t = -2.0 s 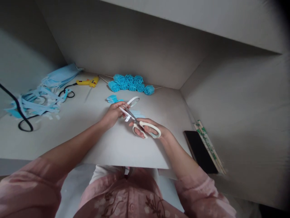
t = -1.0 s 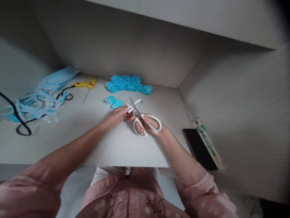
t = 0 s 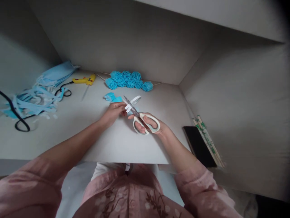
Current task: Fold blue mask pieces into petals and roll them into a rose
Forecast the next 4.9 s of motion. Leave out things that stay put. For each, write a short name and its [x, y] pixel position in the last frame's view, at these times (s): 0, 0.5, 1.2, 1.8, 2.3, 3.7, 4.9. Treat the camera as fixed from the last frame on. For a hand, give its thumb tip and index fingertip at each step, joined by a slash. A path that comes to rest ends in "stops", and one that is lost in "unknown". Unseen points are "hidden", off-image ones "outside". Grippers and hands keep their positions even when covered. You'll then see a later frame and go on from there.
thin roll of white tape: [135, 101] [129, 98] [133, 101] [134, 98] [133, 98] [128, 98] [132, 100]
left hand: [128, 106]/[128, 110] [123, 97]/[125, 105] [128, 100]/[130, 110] [128, 105]/[131, 107] [128, 104]/[129, 109] [119, 93]/[125, 107] [126, 100]/[129, 111]
right hand: [143, 117]/[129, 120] [146, 115]/[131, 121] [144, 111]/[131, 118] [144, 111]/[131, 117] [141, 113]/[128, 118] [144, 115]/[129, 121] [145, 111]/[129, 116]

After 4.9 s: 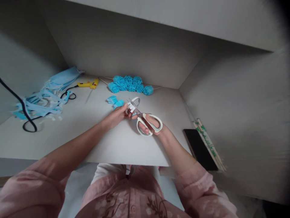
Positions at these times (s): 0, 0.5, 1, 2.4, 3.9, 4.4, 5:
white-handled scissors: [143, 119] [150, 118] [137, 123] hidden [175, 139] [176, 127] [176, 127]
thin roll of white tape: [134, 103] [137, 102] [128, 111] [152, 111] [160, 114] stops
left hand: [129, 103]/[131, 113] [124, 98]/[134, 111] [127, 102]/[132, 116] [151, 116]/[151, 118] unknown
right hand: [146, 113]/[131, 119] [146, 110]/[134, 118] [146, 122]/[132, 126] [184, 201]/[176, 173] [173, 131]/[168, 126] [171, 131]/[166, 128] [157, 127]/[152, 123]

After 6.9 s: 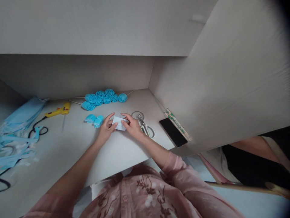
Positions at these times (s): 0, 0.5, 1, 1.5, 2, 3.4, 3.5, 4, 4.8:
light blue mask piece: [119, 123] [119, 123] [120, 122] [120, 124] [116, 120] [120, 121] [121, 120] [121, 119] [123, 118]
left hand: [118, 123]/[114, 113] [120, 125]/[115, 114] [120, 124]/[115, 113] [121, 124]/[120, 125] [116, 121]/[116, 124] [119, 124]/[121, 130] [120, 124]/[122, 129] [120, 123]/[119, 128] [122, 124]/[122, 127]
right hand: [122, 121]/[120, 115] [123, 121]/[120, 115] [124, 120]/[122, 113] [122, 121]/[120, 114] [127, 122]/[120, 116] [128, 122]/[127, 120] [128, 121]/[128, 118] [125, 124]/[124, 114] [125, 125]/[123, 119]

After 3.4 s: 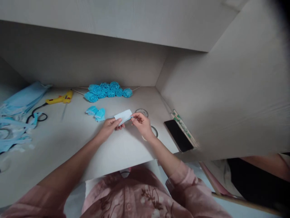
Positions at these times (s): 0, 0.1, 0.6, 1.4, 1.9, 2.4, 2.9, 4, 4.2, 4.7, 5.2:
right hand: [131, 119]/[131, 117] [132, 118]/[132, 115] [128, 121]/[128, 111] [127, 122]/[126, 116] [127, 122]/[126, 116] [128, 121]/[127, 115] [127, 122]/[122, 120] [125, 117]/[124, 118] [126, 117]/[125, 117] [125, 115]/[124, 106] [123, 119]/[123, 108]

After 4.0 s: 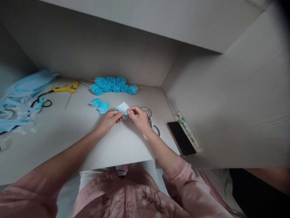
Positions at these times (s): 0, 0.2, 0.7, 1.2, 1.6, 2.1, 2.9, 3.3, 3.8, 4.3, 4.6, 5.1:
light blue mask piece: [123, 108] [124, 108] [126, 109] [128, 110] [128, 116] [127, 116] [128, 118] [126, 118] [126, 117] [126, 116] [126, 115] [127, 110]
right hand: [128, 112]/[127, 112] [129, 111]/[128, 112] [129, 110]/[128, 101] [127, 113]/[127, 103] [128, 111]/[129, 111] [129, 113]/[127, 112] [127, 113]/[128, 113] [130, 114]/[126, 114] [131, 111]/[126, 110] [125, 114]/[127, 117] [124, 115]/[127, 118] [128, 110]/[130, 115]

